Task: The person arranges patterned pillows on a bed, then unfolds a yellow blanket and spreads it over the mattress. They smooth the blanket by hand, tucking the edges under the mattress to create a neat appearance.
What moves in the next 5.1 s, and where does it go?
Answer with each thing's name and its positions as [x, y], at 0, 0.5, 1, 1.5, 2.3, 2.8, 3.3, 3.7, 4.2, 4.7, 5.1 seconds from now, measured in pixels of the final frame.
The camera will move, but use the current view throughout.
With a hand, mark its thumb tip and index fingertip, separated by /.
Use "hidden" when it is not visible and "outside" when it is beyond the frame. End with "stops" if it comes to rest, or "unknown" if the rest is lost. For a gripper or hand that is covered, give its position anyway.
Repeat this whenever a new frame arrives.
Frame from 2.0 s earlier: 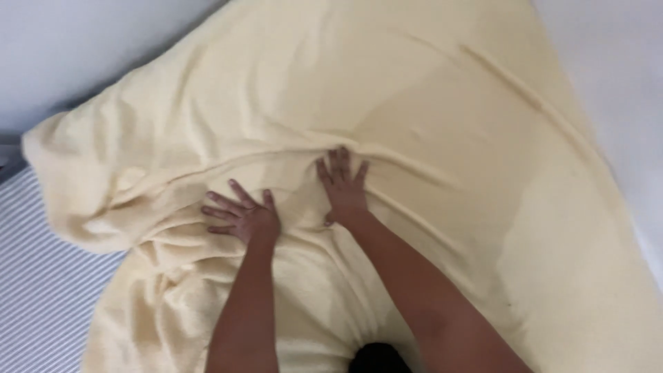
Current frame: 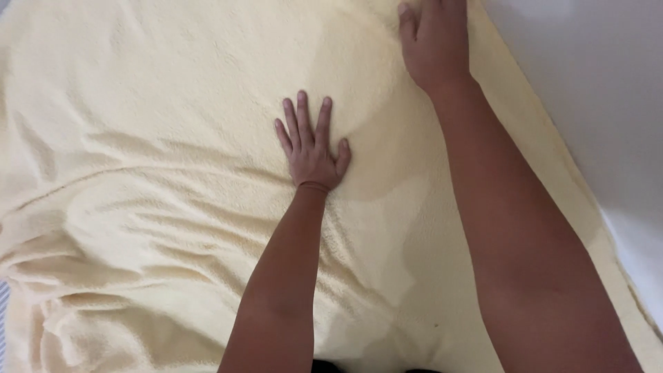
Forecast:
yellow blanket: [300, 181] [276, 169] [283, 183] [307, 209] [340, 233] [331, 246] [328, 227] [322, 235] [275, 226] [210, 195] [241, 202]
left hand: [344, 138]/[327, 99] [343, 141]/[330, 101] [338, 132]/[322, 94] [322, 133]/[301, 97] [449, 184]/[451, 143] [476, 205]/[455, 163] [467, 196]/[443, 155] [470, 201]/[442, 149] [388, 246]/[345, 180] [362, 225]/[322, 166] [362, 214]/[323, 155]
right hand: [408, 11]/outside outside [445, 36]/outside [471, 110]/[504, 86] [549, 208]/[568, 190] [546, 223]/[560, 202] [604, 213]/[599, 224] [480, 271]/[503, 231] [421, 245]/[468, 186] [396, 227]/[440, 177] [399, 219]/[438, 165]

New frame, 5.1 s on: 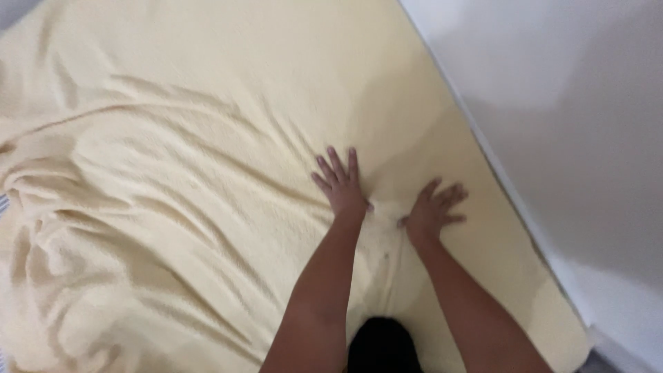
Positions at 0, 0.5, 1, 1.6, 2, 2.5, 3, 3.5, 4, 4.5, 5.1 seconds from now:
yellow blanket: [269, 176] [298, 181] [291, 192] [309, 220] [326, 234] [350, 239] [351, 243] [353, 286] [371, 303] [390, 359] outside
left hand: [372, 207]/[351, 148] [368, 188]/[343, 127] [398, 219]/[387, 188] [414, 297]/[411, 244] [431, 315]/[434, 284] [438, 359]/[427, 320] outside/[399, 337] outside outside outside outside
right hand: [400, 220]/[442, 178] [399, 198]/[437, 149] [397, 193]/[433, 142] [411, 244]/[424, 218] [483, 297]/[499, 262] [498, 358]/[483, 310] [491, 356]/[481, 303] outside outside outside outside

